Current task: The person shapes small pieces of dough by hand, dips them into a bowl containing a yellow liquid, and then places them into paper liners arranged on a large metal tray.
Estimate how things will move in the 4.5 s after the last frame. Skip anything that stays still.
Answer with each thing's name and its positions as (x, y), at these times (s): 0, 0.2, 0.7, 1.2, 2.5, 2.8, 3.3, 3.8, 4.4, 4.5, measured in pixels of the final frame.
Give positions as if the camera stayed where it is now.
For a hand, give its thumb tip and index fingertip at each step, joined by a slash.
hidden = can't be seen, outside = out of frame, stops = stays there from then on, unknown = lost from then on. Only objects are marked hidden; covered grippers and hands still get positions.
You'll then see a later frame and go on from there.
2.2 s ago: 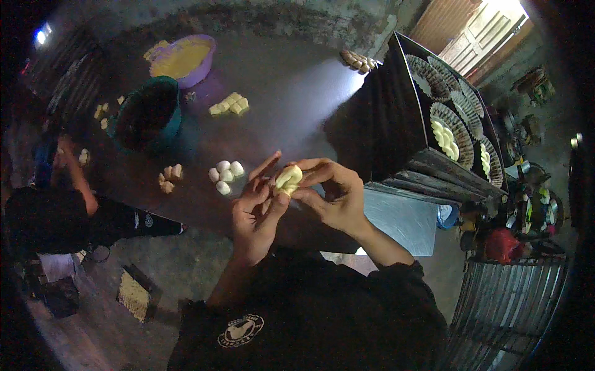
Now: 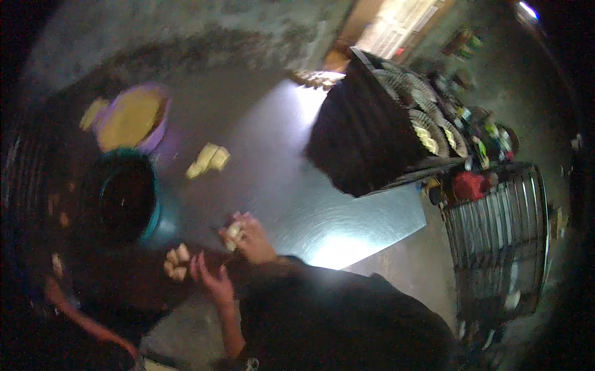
cluster of shaped dough balls: (233, 234) (221, 222) (432, 135) (425, 111) stops
pale dough piece: hidden hidden hidden hidden (309, 226) (322, 224) (338, 217) (193, 242) (150, 135) (153, 133)
left hand: (222, 261)/(203, 252) (210, 261)/(191, 256) (281, 237)/(262, 231) (261, 249)/(247, 243) (313, 224)/(305, 211) (300, 232)/(287, 229) (322, 218)/(310, 204) (213, 216)/(185, 204) (184, 247)/(182, 238) (183, 251)/(185, 243)
right hand: (231, 251)/(228, 231) (217, 233)/(216, 219) (455, 118)/(434, 119) (432, 83)/(426, 79) (323, 221)/(325, 207) (352, 213)/(345, 207) (349, 217)/(346, 206) (199, 232)/(178, 206) (137, 134)/(143, 130) (138, 132)/(145, 130)

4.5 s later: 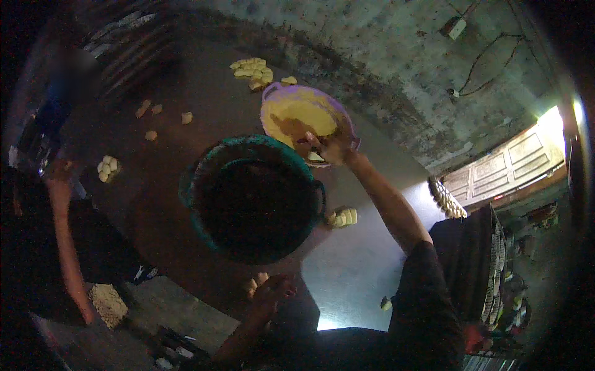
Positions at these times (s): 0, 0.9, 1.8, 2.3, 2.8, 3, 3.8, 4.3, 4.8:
pale dough piece: (316, 155) (380, 307) (376, 359) (354, 329) (342, 315) stops
pale dough piece: (386, 303) (386, 303) (386, 303) (386, 303) (386, 303) (386, 303) (366, 340) (320, 329) (309, 159)
left hand: (279, 281)/(282, 273) (369, 321)/(370, 304) (379, 359)/(382, 350) (335, 318)/(337, 311) (330, 303)/(327, 286) (324, 306)/(323, 294) (357, 341)/(355, 333) (343, 303)/(343, 283) (291, 283)/(293, 274)
right hand: (307, 144)/(308, 143) (385, 328)/(396, 314) (392, 363)/(398, 359) (360, 348)/(375, 330) (354, 322)/(357, 315) (371, 319)/(376, 314) (371, 346)/(374, 336) (340, 330)/(342, 288) (305, 146)/(302, 138)

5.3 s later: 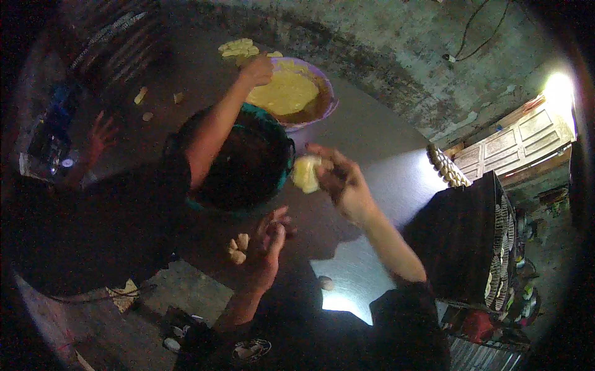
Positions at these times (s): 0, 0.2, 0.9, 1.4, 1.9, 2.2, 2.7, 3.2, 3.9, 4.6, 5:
pale dough piece: (307, 173) (333, 250) (367, 341) (356, 345) (345, 288) (336, 268) (329, 274) stops
pale dough piece: hidden hidden hidden (323, 182) (323, 182) (323, 182) (323, 182) (345, 199) (393, 299) (302, 214) (281, 122)
pale dough piece: hidden hidden hidden (330, 181) (330, 181) (330, 181) (330, 181) (356, 203) (448, 330) hidden hidden
pale dough piece: hidden hidden hidden (338, 180) (338, 180) (338, 180) (338, 180) (362, 204) (446, 328) hidden hidden
left hand: (282, 236)/(284, 219) (290, 238)/(298, 221) (370, 342)/(362, 319) (336, 332)/(338, 323) (320, 277)/(333, 270) (315, 260)/(322, 255) (310, 275)/(307, 266) (313, 303)/(309, 293) (383, 295)/(388, 282) (315, 230)/(319, 220) (284, 232)/(289, 227)
right hand: (313, 166)/(308, 149) (346, 252)/(343, 220) (370, 349)/(374, 344) (375, 345)/(378, 344) (352, 304)/(367, 283) (336, 274)/(340, 260) (338, 215)/(342, 204) (346, 200)/(358, 193) (437, 322)/(446, 317) (312, 210)/(311, 177) (269, 114)/(272, 104)

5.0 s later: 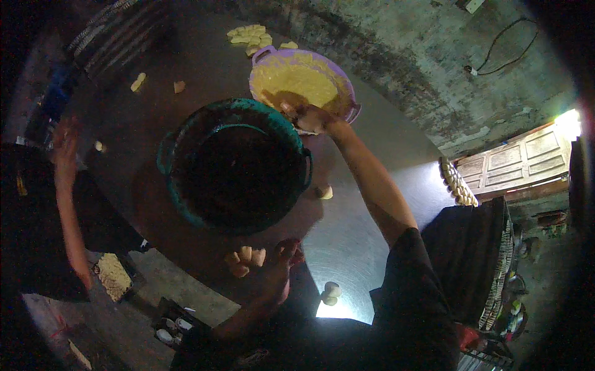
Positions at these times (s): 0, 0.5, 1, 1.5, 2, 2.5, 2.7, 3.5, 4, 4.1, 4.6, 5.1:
pale dough piece: (299, 124) (349, 243) (424, 335) (407, 365) (373, 353) (321, 328) (341, 308) (341, 308) (341, 308) (341, 308) hidden hidden
pale dough piece: hidden hidden hidden hidden hidden (386, 308) (386, 308) (383, 309) (387, 308) (385, 309) (426, 326) (299, 323)
left hand: (294, 247)/(299, 241) (315, 256)/(325, 232) (404, 334)/(414, 310) (396, 346)/(402, 341) (360, 333)/(366, 326) (323, 321)/(323, 317) (322, 306)/(324, 293) (363, 315)/(373, 306) (365, 313)/(369, 306) (362, 316)/(371, 308) (387, 319)/(396, 302) (306, 337)/(312, 284)
right hand: (286, 114)/(290, 102) (362, 228)/(355, 198) (408, 334)/(421, 327) (406, 364)/(409, 363) (373, 360)/(386, 351) (319, 331)/(332, 316) (336, 316)/(341, 308) (378, 301)/(389, 296) (392, 305)/(396, 299) (395, 302)/(397, 297) (412, 326)/(421, 323) (316, 312)/(323, 266)

